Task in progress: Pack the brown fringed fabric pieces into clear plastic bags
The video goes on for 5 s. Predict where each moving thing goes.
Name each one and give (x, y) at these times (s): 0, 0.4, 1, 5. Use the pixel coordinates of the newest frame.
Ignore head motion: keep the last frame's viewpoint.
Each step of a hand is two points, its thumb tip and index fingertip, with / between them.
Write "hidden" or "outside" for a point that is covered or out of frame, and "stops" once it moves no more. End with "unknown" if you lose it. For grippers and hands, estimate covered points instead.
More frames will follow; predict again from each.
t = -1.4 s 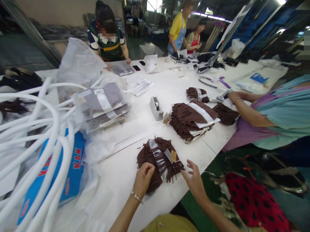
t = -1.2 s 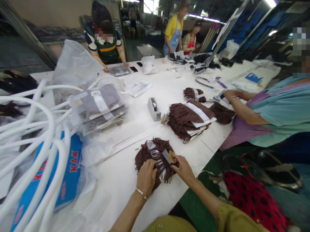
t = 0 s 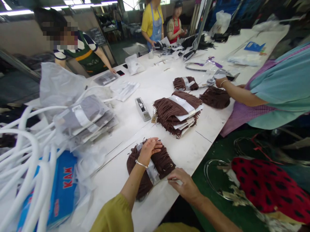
paper hang tag with string: (176, 181) (177, 155) hidden hidden
left hand: (155, 141)/(159, 141) (132, 180)/(133, 168) (144, 162)/(141, 152) (104, 156)/(115, 153)
right hand: (169, 181)/(168, 181) (170, 155)/(171, 151) unknown

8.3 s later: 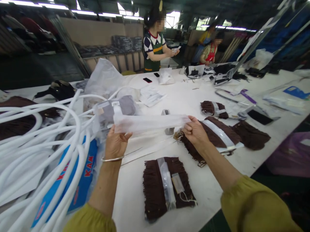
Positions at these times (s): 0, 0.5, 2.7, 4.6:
brown fringed fabric bundle with white band: (167, 186) (167, 186) (157, 185) (156, 165)
clear plastic bag with barcode: (151, 124) (160, 144) (157, 178) (159, 174)
left hand: (124, 122)/(125, 123) (148, 151)/(148, 155) (136, 200)/(140, 197) (199, 206)/(195, 203)
right hand: (183, 122)/(188, 118) (177, 152)/(177, 151) (187, 184)/(188, 187) (169, 178)/(167, 178)

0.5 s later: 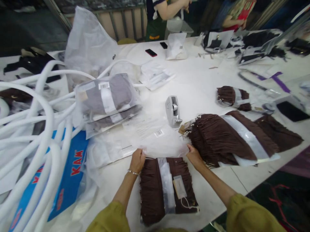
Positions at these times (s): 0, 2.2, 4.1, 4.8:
brown fringed fabric bundle with white band: (167, 188) (156, 183) (156, 162) hidden
clear plastic bag with barcode: (162, 140) (156, 178) (158, 175) (158, 165)
left hand: (146, 150)/(146, 153) (131, 200)/(136, 195) (202, 218)/(198, 212) (126, 205)/(138, 196)
right hand: (182, 151)/(181, 149) (192, 193)/(192, 193) (170, 181)/(167, 180) unknown

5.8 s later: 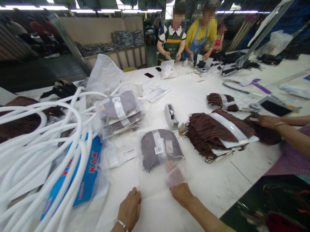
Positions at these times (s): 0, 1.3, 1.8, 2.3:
left hand: (132, 204)/(138, 203) (138, 171)/(136, 174) (136, 169)/(136, 173) (138, 176)/(137, 177)
right hand: (170, 180)/(165, 169) (192, 181)/(189, 172) (193, 181)/(194, 185) (191, 182)/(185, 176)

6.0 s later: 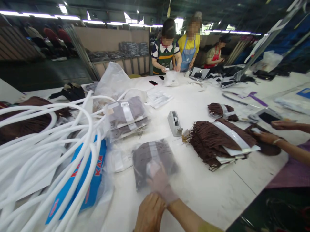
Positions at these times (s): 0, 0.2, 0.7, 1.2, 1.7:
small white paper sheet: (153, 168) (154, 159) stops
left hand: (162, 203)/(165, 207) (165, 205)/(164, 207) (170, 212)/(174, 195) unknown
right hand: (149, 178)/(148, 170) (153, 182)/(154, 169) (188, 176)/(192, 172) (184, 180)/(187, 182) (197, 196)/(186, 192)

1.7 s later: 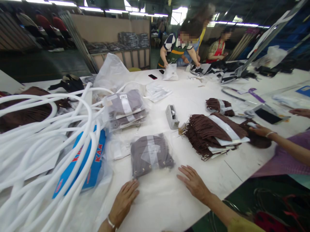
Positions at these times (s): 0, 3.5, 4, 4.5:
clear plastic bag with barcode: (154, 162) (152, 155) (151, 155) (149, 154)
left hand: (131, 195)/(140, 191) (160, 175)/(157, 162) (153, 175)/(156, 163) (162, 179)/(157, 164)
right hand: (188, 181)/(179, 178) (178, 121)/(177, 123) (157, 145)/(158, 147) (136, 162)/(134, 159)

